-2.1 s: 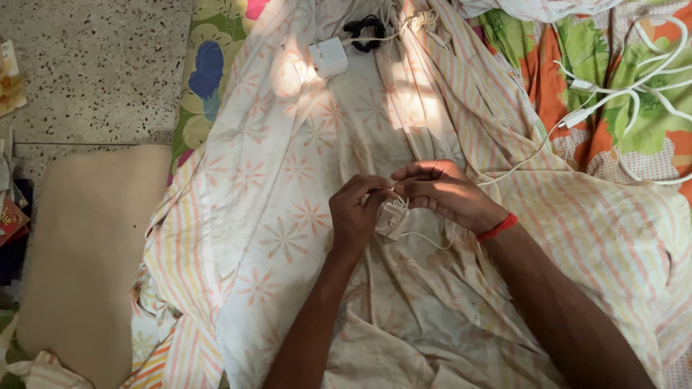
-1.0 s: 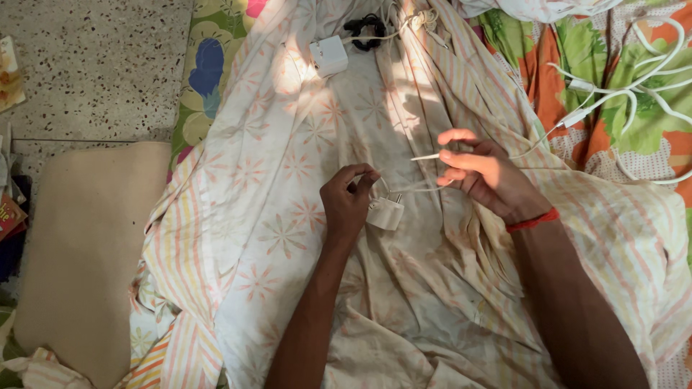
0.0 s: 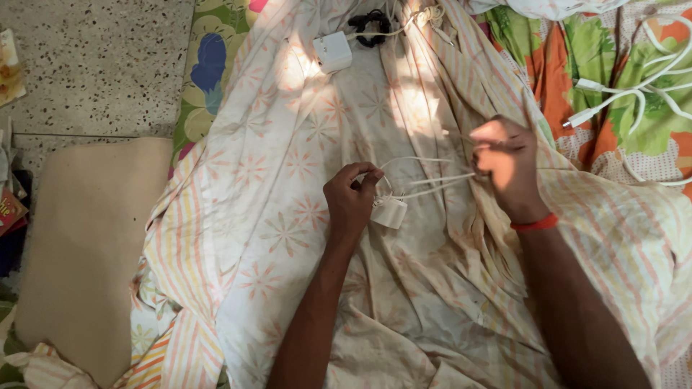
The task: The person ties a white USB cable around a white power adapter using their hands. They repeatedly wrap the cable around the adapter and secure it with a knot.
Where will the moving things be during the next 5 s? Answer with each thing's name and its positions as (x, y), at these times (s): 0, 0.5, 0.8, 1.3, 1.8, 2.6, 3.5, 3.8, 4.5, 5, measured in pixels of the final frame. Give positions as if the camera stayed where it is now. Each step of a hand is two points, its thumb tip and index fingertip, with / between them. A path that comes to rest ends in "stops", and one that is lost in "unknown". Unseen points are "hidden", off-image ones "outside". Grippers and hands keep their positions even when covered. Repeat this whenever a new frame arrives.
thin white cable: (454, 177) (425, 159) (420, 161) (499, 173) (498, 166) (483, 161) (477, 163) (474, 167) (472, 171) (477, 168)
left hand: (380, 171)/(374, 170) (385, 173)/(379, 171) (393, 177)/(386, 175) (383, 174)/(376, 173) (390, 178)/(387, 173) (392, 183)/(391, 181) (384, 183)/(383, 180) (382, 182)/(376, 178) (374, 184)/(380, 176) (381, 189)/(378, 186)
right hand: (474, 146)/(474, 144) (398, 184)/(404, 155) (397, 177)/(398, 176) (651, 79)/(641, 84) (417, 176)/(403, 173) (400, 184)/(398, 188) (404, 186)/(399, 182) (387, 196)/(384, 180) (393, 183)/(389, 179) (396, 187)/(391, 184)

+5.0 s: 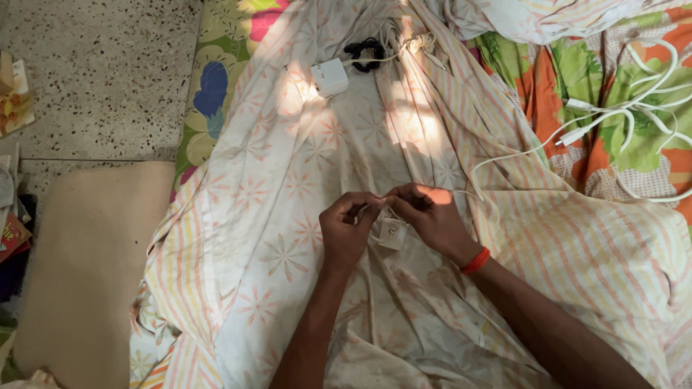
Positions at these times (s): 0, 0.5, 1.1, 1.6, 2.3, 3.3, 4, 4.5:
left hand: (379, 204)/(376, 201) (382, 199)/(382, 185) (383, 204)/(385, 196) (378, 201)/(379, 194) (380, 202)/(380, 196) (380, 202)/(378, 199) (383, 207)/(382, 200) (390, 208)/(389, 201)
right hand: (394, 202)/(389, 199) (398, 195)/(397, 182) (396, 201)/(392, 188) (387, 211)/(388, 200) (391, 208)/(390, 200) (389, 205)/(393, 200) (393, 209)/(395, 204) (401, 195)/(410, 185)

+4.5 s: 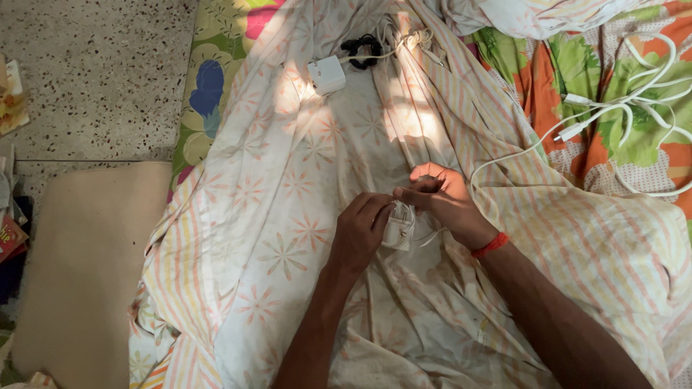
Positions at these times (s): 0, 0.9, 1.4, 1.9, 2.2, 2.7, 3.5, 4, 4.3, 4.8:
thin white cable: (471, 186) (444, 200) (463, 170) (440, 182) (436, 183) (442, 176) (469, 125) (479, 170) (439, 189) (498, 189)
left hand: (389, 206)/(389, 199) (379, 199)/(374, 195) (372, 194)/(369, 189) (373, 195)/(370, 192) (373, 194)/(369, 191) (369, 197)/(372, 192) (381, 195)/(378, 193) (381, 195)/(378, 192) (384, 194)/(381, 190) (384, 195)/(384, 193)
right hand: (400, 193)/(410, 183) (425, 183)/(421, 189) (415, 205)/(408, 203) (463, 155)/(462, 133) (435, 188)/(434, 147) (515, 156)/(498, 131) (534, 113)/(514, 111) (591, 106)/(617, 80) (444, 158)/(464, 173) (401, 192)/(400, 194)

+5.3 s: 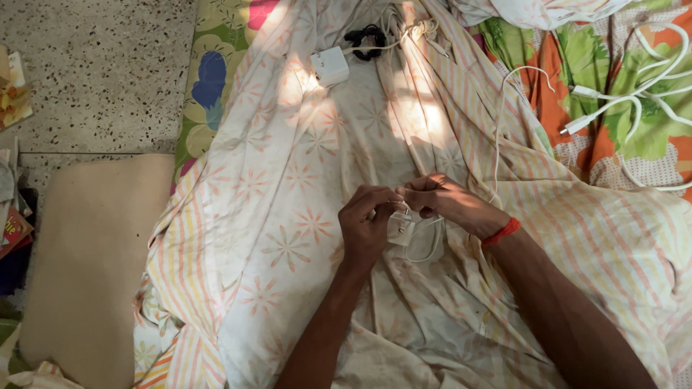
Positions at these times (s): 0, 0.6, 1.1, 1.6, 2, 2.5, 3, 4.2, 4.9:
left hand: (394, 200)/(397, 196) (394, 196)/(391, 193) (384, 198)/(383, 191) (380, 193)/(384, 191) (381, 192)/(384, 187) (374, 193)/(374, 178) (373, 192)/(377, 180) (377, 199)/(396, 180) (390, 197)/(380, 191)
right hand: (401, 193)/(419, 211) (401, 191)/(402, 186) (398, 199)/(393, 190) (402, 195)/(399, 183) (399, 199)/(393, 188) (394, 191)/(394, 183) (397, 192)/(392, 185) (409, 191)/(404, 170) (394, 204)/(391, 189)

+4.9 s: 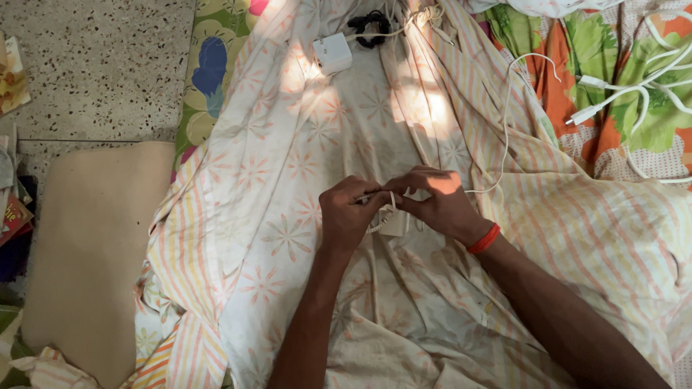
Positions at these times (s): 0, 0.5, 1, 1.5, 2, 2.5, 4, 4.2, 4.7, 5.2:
thin white cable: (502, 173) (511, 174) (504, 184) (463, 164) (510, 134) (531, 143) (470, 135) (439, 143) (509, 184) (486, 178)
left hand: (389, 193)/(379, 187) (384, 185)/(383, 178) (384, 190)/(394, 180) (386, 197)/(393, 191) (380, 189)/(382, 184) (372, 179)/(374, 173) (374, 177)/(371, 171) (377, 177)/(372, 173) (384, 182)/(383, 177) (381, 178)/(381, 172)
right hand: (394, 200)/(390, 185) (397, 183)/(394, 181) (419, 160)/(406, 166) (478, 118)/(473, 111) (605, 84)/(658, 57) (666, 96)/(675, 82) (527, 94)/(549, 70) (459, 137)/(464, 127) (401, 179)/(392, 174) (386, 200)/(385, 186)

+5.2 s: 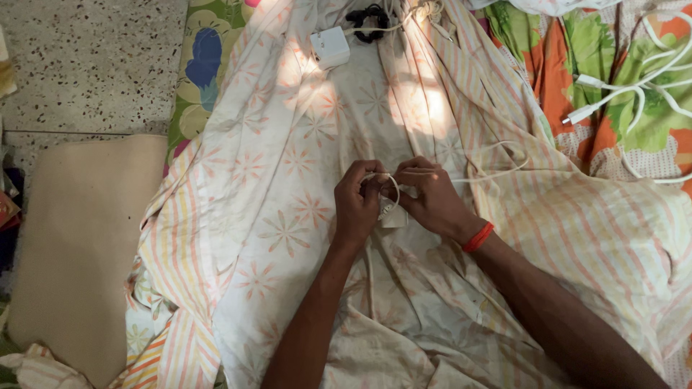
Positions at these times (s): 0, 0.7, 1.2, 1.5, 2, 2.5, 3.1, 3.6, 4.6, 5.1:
thin white cable: (487, 176) (485, 157) (485, 155) (484, 154) (474, 156) (474, 156) (428, 164) (492, 139) (501, 100) (502, 97)
left hand: (382, 175)/(382, 170) (380, 172)/(377, 168) (380, 174)/(380, 174) (382, 176)/(381, 172) (382, 174)/(382, 171) (392, 183)/(393, 176) (375, 177)/(377, 171) (359, 169)/(360, 163) (381, 178)/(382, 172) (381, 174)/(377, 173)
right hand: (387, 197)/(386, 183) (403, 186)/(392, 179) (385, 199)/(396, 190) (388, 197)/(392, 188) (409, 178)/(407, 190) (421, 166)/(409, 163) (445, 151)/(440, 162) (604, 77)/(579, 108) (397, 177)/(390, 169) (395, 181)/(389, 174)

